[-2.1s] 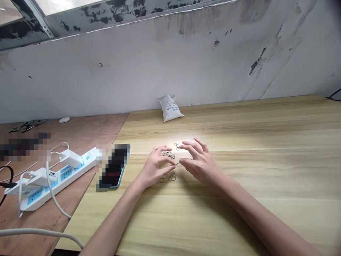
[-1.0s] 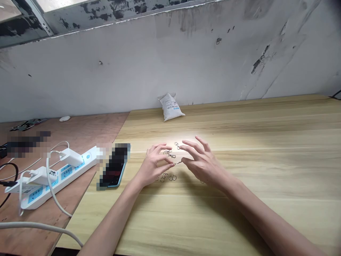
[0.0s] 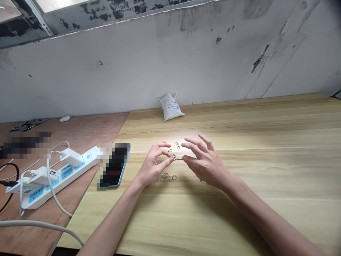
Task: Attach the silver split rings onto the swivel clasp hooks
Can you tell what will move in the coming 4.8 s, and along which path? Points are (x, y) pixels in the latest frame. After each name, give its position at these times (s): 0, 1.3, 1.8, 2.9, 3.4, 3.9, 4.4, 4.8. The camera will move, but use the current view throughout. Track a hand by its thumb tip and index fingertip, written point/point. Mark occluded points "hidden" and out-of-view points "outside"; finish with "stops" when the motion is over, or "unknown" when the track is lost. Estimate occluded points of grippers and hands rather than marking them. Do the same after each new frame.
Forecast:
silver swivel clasp hook: (180, 159) (164, 147) stops
silver split ring: (175, 159) (165, 143) stops
silver swivel clasp hook: hidden (202, 163) (187, 161) (180, 166) stops
silver split ring: hidden (176, 176) (176, 172) hidden (175, 164) (179, 167) stops
left hand: (172, 158)/(172, 161) (176, 177)/(177, 178) (173, 171)/(178, 171) (169, 159)/(176, 160) (174, 162)/(176, 161) (179, 168)/(179, 166) (177, 166)/(176, 168) (178, 166)/(175, 167)
right hand: (187, 159)/(185, 162) (212, 166)/(212, 169) (194, 163)/(193, 165) (185, 166)/(186, 170) stops

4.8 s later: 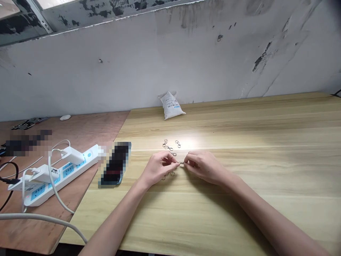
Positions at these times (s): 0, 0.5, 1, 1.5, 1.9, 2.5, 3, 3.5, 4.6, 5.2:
silver swivel clasp hook: (182, 163) (182, 163) (180, 161) (181, 160) (181, 159) (181, 159) (179, 159) (177, 159) (178, 160) (179, 144)
silver split ring: (178, 164) (178, 162) (177, 162) (177, 161) (176, 159) (176, 162) (176, 162) (176, 159) (175, 160) (177, 141)
left hand: (179, 164)/(176, 165) (177, 162)/(179, 161) (177, 163)/(174, 165) (176, 161)/(177, 163) (173, 160)/(175, 163) (174, 163)/(176, 165) (174, 161)/(176, 163) (174, 160)/(176, 161) (173, 158)/(173, 161) (168, 174)/(167, 169)
right hand: (188, 163)/(188, 167) (188, 163)/(187, 167) (185, 160)/(185, 162) (185, 159)/(185, 162) (186, 159)/(186, 161) (185, 159)/(185, 161) (172, 169)/(176, 151) (178, 159)/(178, 159) (181, 160)/(181, 163) (189, 150)/(185, 146)

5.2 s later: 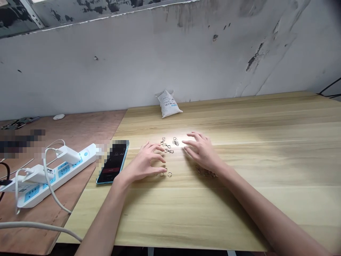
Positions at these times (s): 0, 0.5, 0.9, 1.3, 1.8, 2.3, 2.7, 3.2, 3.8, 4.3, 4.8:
silver swivel clasp hook: hidden (213, 166) (210, 166) (219, 165) (213, 160) (176, 160) (176, 161) (174, 160) (173, 159) (176, 152) (179, 151)
silver split ring: hidden hidden (170, 161) (168, 162) (169, 162) (171, 159) (171, 160) (169, 158) (168, 157) (172, 149) (172, 149)
left hand: (166, 170)/(165, 166) (169, 167)/(168, 169) (170, 161)/(171, 162) (170, 160)/(172, 162) (170, 160)/(169, 162) (174, 162)/(174, 163) (175, 161)/(175, 162) (175, 161)/(173, 159) (171, 156)/(171, 160) (157, 159)/(157, 157) (163, 156)/(161, 159)
right hand: (186, 147)/(182, 143) (214, 163)/(212, 165) (211, 159)/(212, 166) (224, 164)/(226, 168) (217, 159)/(220, 163) (178, 161)/(179, 162) (174, 161)/(174, 161) (174, 160)/(171, 162) (177, 160)/(174, 165) (182, 150)/(178, 151) (201, 167)/(205, 174)

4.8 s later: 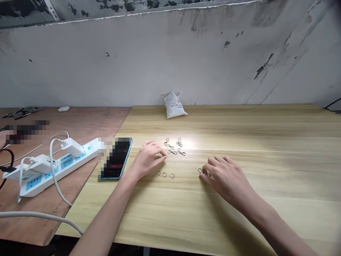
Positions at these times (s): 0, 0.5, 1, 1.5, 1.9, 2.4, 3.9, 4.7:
silver swivel clasp hook: (201, 171) (189, 165) (180, 159) (181, 156) (180, 160) (181, 157) (180, 162) (179, 161)
silver split ring: hidden (172, 157) (175, 160) stops
left hand: (166, 156)/(165, 159) (171, 158)/(173, 159) (173, 160)/(174, 162) (174, 160)/(174, 163) (174, 160)/(174, 163) (176, 161)/(175, 164) (178, 165)/(180, 161) (177, 160)/(179, 161)
right hand: (204, 171)/(208, 178) (191, 165)/(191, 171) (183, 158)/(182, 159) (184, 157)/(184, 160) (182, 160)/(183, 164) (183, 159)/(184, 163) (180, 164)/(176, 165) (181, 163)/(179, 166)

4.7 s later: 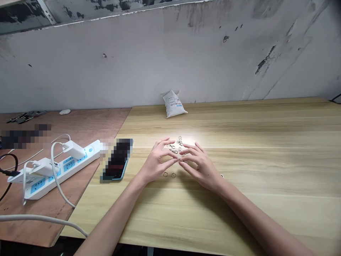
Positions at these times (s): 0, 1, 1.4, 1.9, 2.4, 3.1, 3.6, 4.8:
silver swivel clasp hook: (180, 161) hidden hidden (181, 161) (183, 158) (188, 152) stops
silver swivel clasp hook: hidden hidden hidden hidden hidden hidden (208, 169) (181, 162)
silver split ring: (174, 175) (174, 175) (174, 175) (174, 175) (174, 175) (174, 175) (175, 172) (177, 163)
left hand: (177, 160)/(179, 161) (179, 161)/(180, 162) (179, 160)/(179, 160) (175, 159)/(175, 161) (176, 158)/(178, 159) (171, 163)/(173, 162) (176, 168)/(177, 172) (176, 162)/(176, 163)
right hand: (182, 163)/(179, 165) (182, 161)/(181, 165) (179, 161)/(180, 166) (181, 161)/(181, 167) (183, 160)/(180, 162) (195, 149)/(192, 147) (213, 167)/(213, 174) (184, 162)/(183, 164)

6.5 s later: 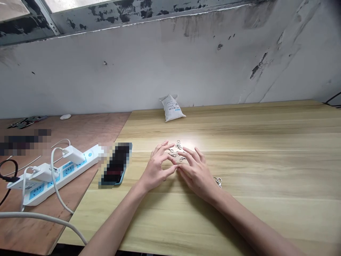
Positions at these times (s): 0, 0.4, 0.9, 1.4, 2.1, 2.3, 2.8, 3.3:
silver swivel clasp hook: (178, 168) (179, 168) (181, 167) (182, 161) stops
silver split ring: (177, 166) (177, 167) (177, 165) (179, 158) stops
silver swivel clasp hook: hidden hidden hidden (211, 180) (202, 176) (188, 163) (183, 164) (181, 164)
silver split ring: (164, 178) (164, 178) (164, 178) (165, 178) (174, 166) (174, 164) stops
left hand: (176, 165)/(175, 167) (177, 167)/(175, 168) (175, 164)/(174, 166) (166, 180)/(166, 179) (174, 166)/(175, 167) (172, 165)/(178, 165) stops
right hand: (181, 167)/(178, 169) (181, 168)/(177, 170) (182, 167)/(182, 172) (207, 159)/(204, 162) (205, 170)/(208, 181) (191, 163)/(191, 167) (186, 164)/(186, 168) (184, 164)/(184, 168)

